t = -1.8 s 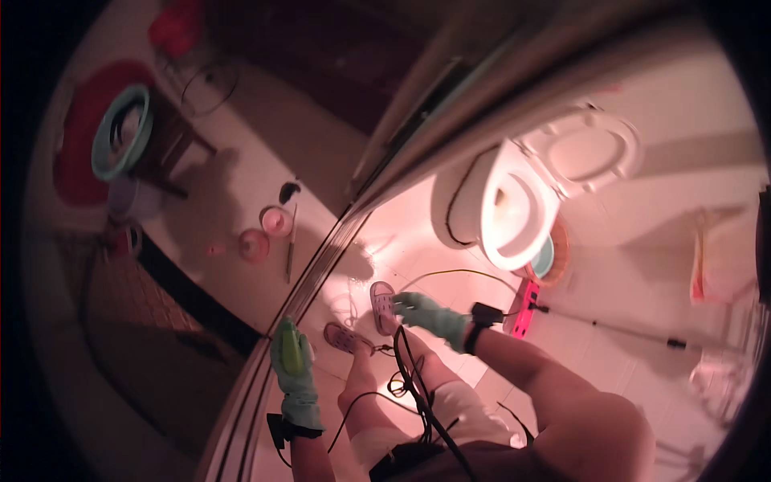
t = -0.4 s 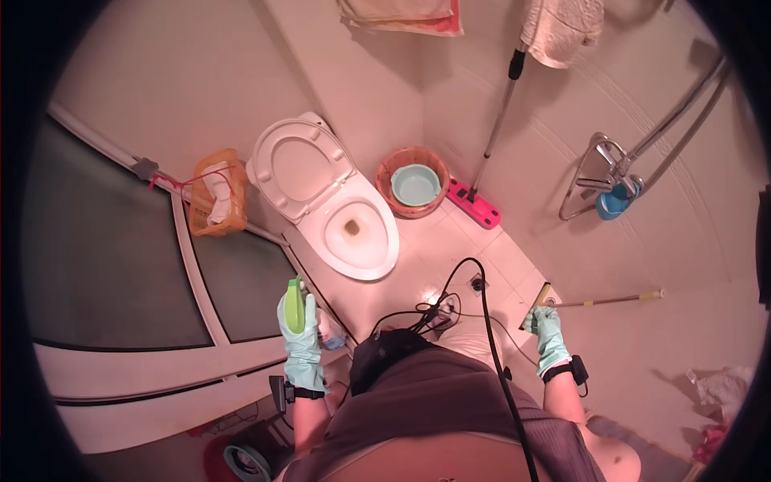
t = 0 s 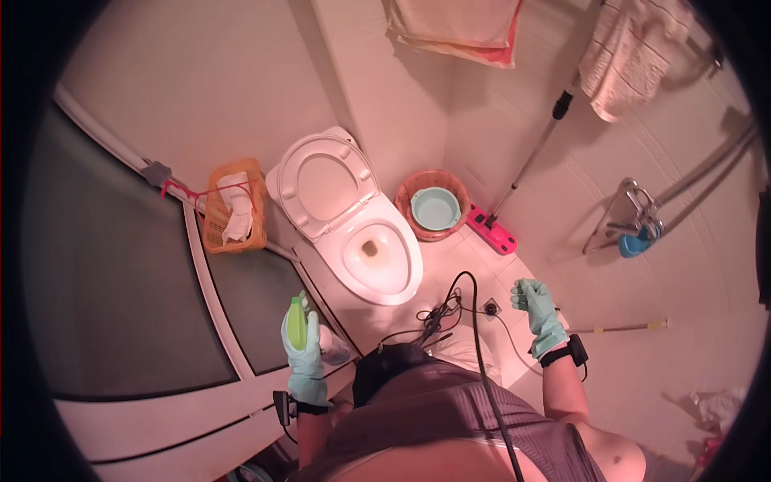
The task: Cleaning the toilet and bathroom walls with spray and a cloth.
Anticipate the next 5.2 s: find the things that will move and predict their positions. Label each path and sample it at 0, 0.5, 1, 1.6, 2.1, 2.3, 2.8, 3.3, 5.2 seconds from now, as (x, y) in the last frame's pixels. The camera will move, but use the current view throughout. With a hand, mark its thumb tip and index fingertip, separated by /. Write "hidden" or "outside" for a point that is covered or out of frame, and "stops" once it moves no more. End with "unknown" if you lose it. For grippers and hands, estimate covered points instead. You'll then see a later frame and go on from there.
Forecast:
spray bottle with green trigger head: (302, 328) (290, 289) (303, 278) (315, 317) (307, 263) (311, 226) (502, 198) (612, 289) (581, 372)
blue scrubber with dark cloth pad: hidden (295, 144) (295, 144) (291, 165) (300, 129) (374, 114) (574, 231) (605, 315) outside
left hand: (314, 315)/(304, 302) (297, 277)/(288, 269) (311, 269)/(298, 265) (322, 306)/(310, 302) (316, 255)/(305, 247) (326, 221)/(318, 208) (510, 208)/(525, 195) (613, 304)/(618, 301) (576, 379)/(580, 382)
right hand: (524, 282)/(518, 284) (420, 168)/(418, 171) (340, 124)/(339, 130) (301, 173)/(294, 174) (309, 133)/(310, 132) (382, 121)/(378, 116) (576, 235)/(575, 248) (625, 326)/(610, 312) (561, 467)/(565, 469)

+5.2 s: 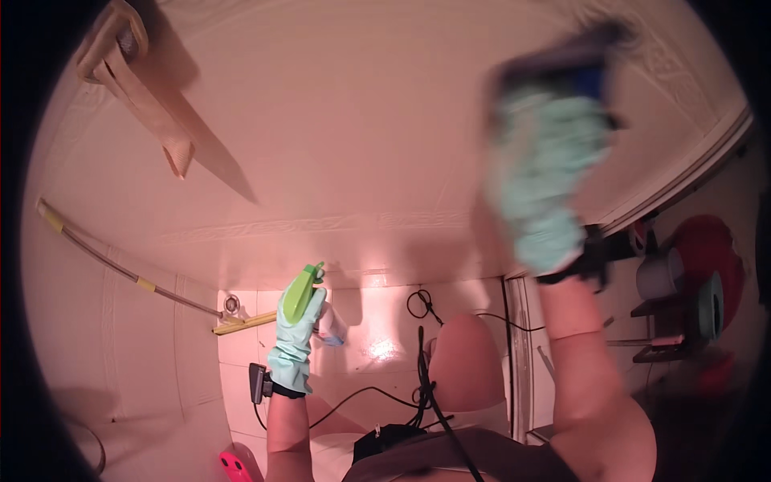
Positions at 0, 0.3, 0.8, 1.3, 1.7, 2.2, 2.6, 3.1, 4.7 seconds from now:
spray bottle with green trigger head: (306, 298) (307, 327) (306, 330) (300, 347) (290, 328) (292, 357) (294, 338) (298, 348) (297, 329)
blue scrubber with dark cloth pad: (560, 75) (461, 253) (457, 262) (479, 280) (607, 150) (511, 156) (363, 245) (320, 238) (536, 223)
left hand: (323, 294)/(318, 276) (324, 317)/(319, 299) (316, 329)/(312, 315) (309, 344)/(302, 323) (307, 325)/(297, 302) (311, 349)/(301, 328) (307, 333)/(300, 317) (308, 340)/(300, 328) (301, 317)/(291, 303)
right hand: (536, 156)/(531, 142) (471, 262)/(470, 251) (452, 267)/(453, 263) (480, 280)/(477, 281) (605, 152)/(619, 142) (528, 173)/(537, 148) (378, 254)/(351, 250) (355, 243)/(321, 244) (529, 217)/(551, 213)

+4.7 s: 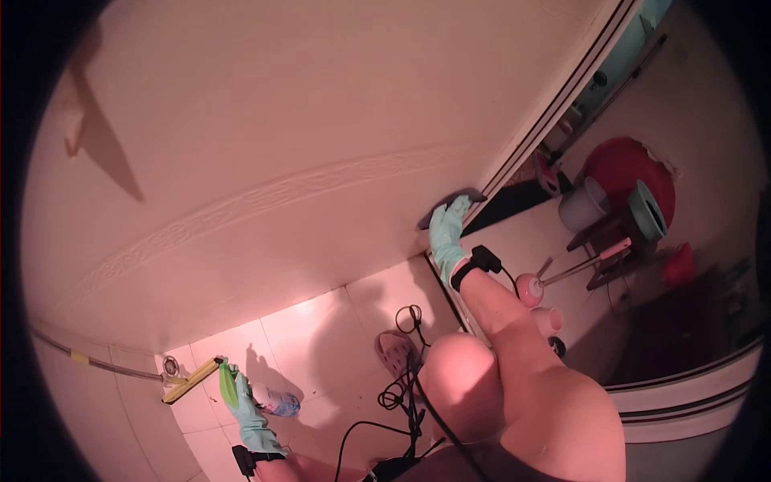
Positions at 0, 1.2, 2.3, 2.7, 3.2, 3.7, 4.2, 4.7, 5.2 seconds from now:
spray bottle with green trigger head: (241, 388) (245, 384) (258, 310) (246, 352) (244, 362) (217, 241) (232, 307) (190, 252) (211, 237)
blue scrubber with dark cloth pad: (449, 205) (266, 185) (335, 180) (389, 23) (398, 25) (456, 106) (384, 124) (347, 47) (441, 221)
left hand: (240, 374)/(225, 362) (250, 372)/(236, 359) (284, 294)/(276, 282) (261, 341)/(252, 329) (258, 353)/(250, 338) (256, 220)/(251, 205) (253, 300)/(242, 279) (213, 245)/(205, 218) (233, 229)/(226, 202)
right hand: (441, 201)/(462, 190) (300, 195)/(273, 171) (367, 177)/(347, 165) (382, 60)/(375, 32) (391, 51)/(387, 27) (428, 79)/(405, 66) (397, 111)/(381, 98) (364, 96)/(347, 76) (436, 232)/(430, 226)

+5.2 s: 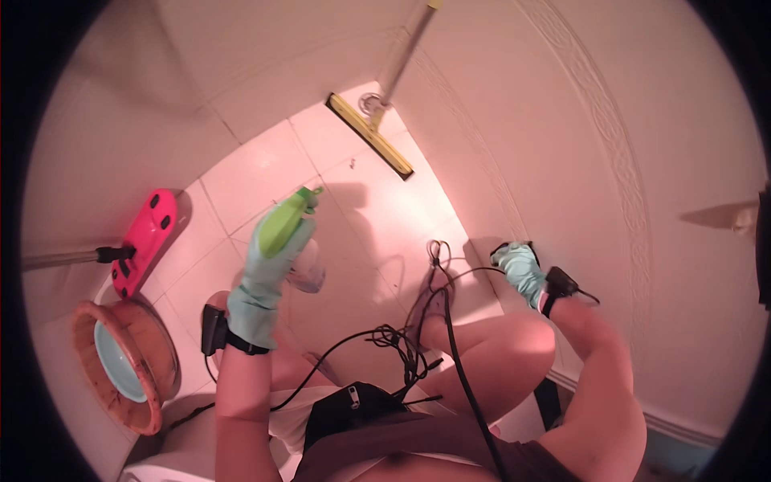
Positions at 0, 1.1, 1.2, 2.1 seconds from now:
spray bottle with green trigger head: (287, 228) (347, 302) (347, 303) (254, 380)
blue scrubber with dark cloth pad: (511, 253) (494, 238) (499, 259) (474, 256)
yellow long-handled floor squeegee: (411, 46) (517, 197) (521, 222) (487, 209)
left hand: (310, 225)/(307, 199) (362, 301)/(355, 282) (362, 301)/(356, 285) (251, 367)/(235, 358)
right hand: (504, 263)/(499, 257) (495, 198)/(500, 205) (501, 220)/(506, 228) (455, 223)/(454, 224)

